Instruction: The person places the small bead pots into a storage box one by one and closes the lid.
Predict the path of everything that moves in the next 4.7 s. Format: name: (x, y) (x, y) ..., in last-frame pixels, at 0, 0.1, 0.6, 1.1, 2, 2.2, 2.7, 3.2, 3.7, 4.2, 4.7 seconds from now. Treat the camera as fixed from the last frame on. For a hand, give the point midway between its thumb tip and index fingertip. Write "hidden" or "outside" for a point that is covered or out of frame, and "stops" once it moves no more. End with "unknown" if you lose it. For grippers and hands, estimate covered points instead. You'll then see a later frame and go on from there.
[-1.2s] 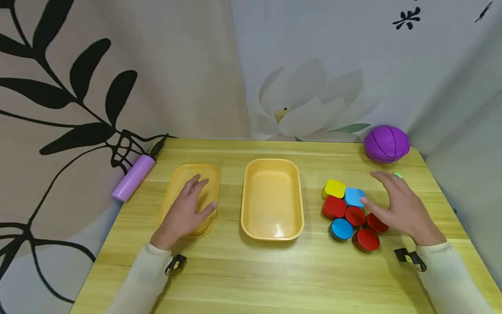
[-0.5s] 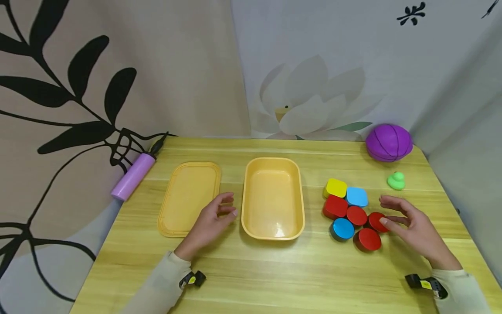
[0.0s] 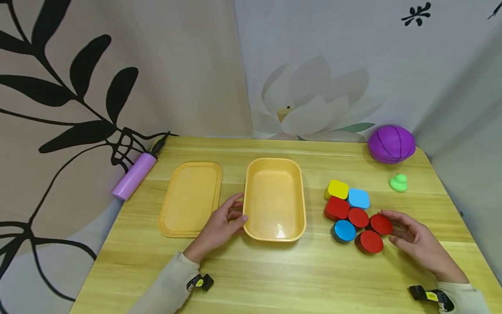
round red bead pot: (380, 224) (380, 224) (380, 224) (389, 213) (320, 197) (307, 198) (280, 202) (261, 213) (257, 223) stops
right hand: (380, 223) (379, 224) (377, 222) (386, 212) (317, 196) (303, 196) (275, 201) (256, 214) (253, 224) (256, 215) (287, 206)

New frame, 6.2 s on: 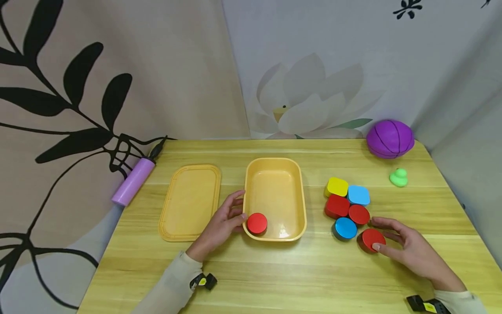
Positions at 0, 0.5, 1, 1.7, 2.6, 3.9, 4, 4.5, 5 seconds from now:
round red bead pot: (371, 241) (372, 241) (380, 228) (340, 196) (282, 201) (278, 224) stops
right hand: (366, 230) (364, 238) (373, 226) (335, 194) (276, 200) (270, 226) (269, 224) (275, 206) (309, 196)

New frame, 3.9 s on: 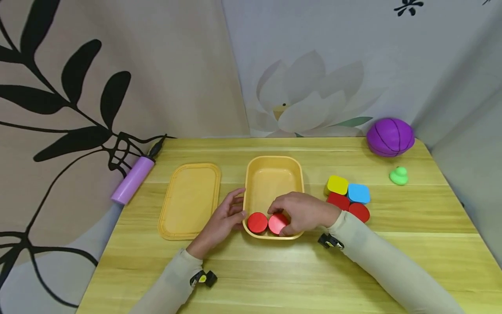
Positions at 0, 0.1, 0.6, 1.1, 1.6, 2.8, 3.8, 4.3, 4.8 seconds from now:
light blue square bead pot: (358, 194) (358, 194) (358, 194) (358, 194) (358, 194) (359, 194) (362, 185) (327, 182) (293, 186)
right hand: (270, 225) (269, 223) (275, 205) (309, 195) (345, 206) (356, 193) (362, 183) (327, 181) (290, 186)

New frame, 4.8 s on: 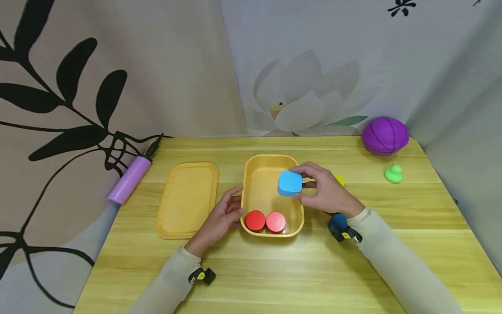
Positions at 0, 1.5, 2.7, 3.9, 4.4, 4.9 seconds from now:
light blue square bead pot: (290, 184) (255, 200) stops
round red bead pot: (354, 212) (354, 212) (354, 212) (354, 212) (354, 210) (361, 199)
right hand: (287, 184) (253, 200) (309, 181) (347, 208) (348, 209) (355, 198)

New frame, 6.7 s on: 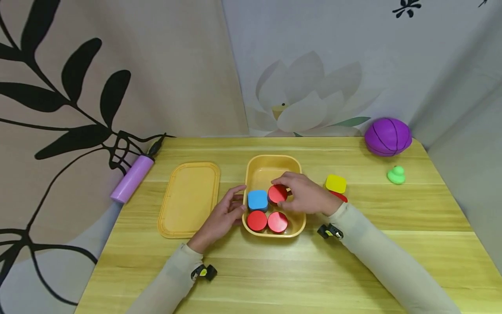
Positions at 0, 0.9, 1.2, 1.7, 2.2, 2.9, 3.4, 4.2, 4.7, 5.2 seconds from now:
round blue bead pot: (342, 227) (342, 227) (342, 227) (342, 227) (342, 227) (342, 227) (343, 227) (345, 218) (320, 196) (288, 176)
right hand: (270, 194) (269, 201) (272, 195) (291, 193) (327, 202) (340, 219) (337, 224) (338, 217) (314, 195) (281, 176)

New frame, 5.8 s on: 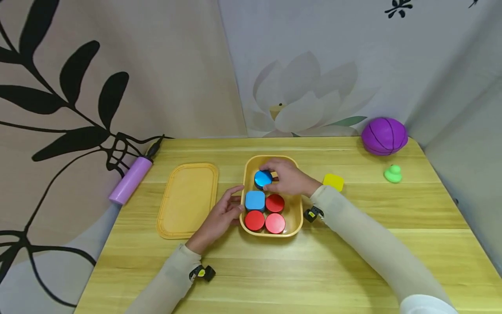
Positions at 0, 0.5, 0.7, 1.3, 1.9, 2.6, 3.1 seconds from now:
right hand: (256, 178) (250, 184) (251, 184) (260, 173) (299, 165) (334, 183) (335, 200)

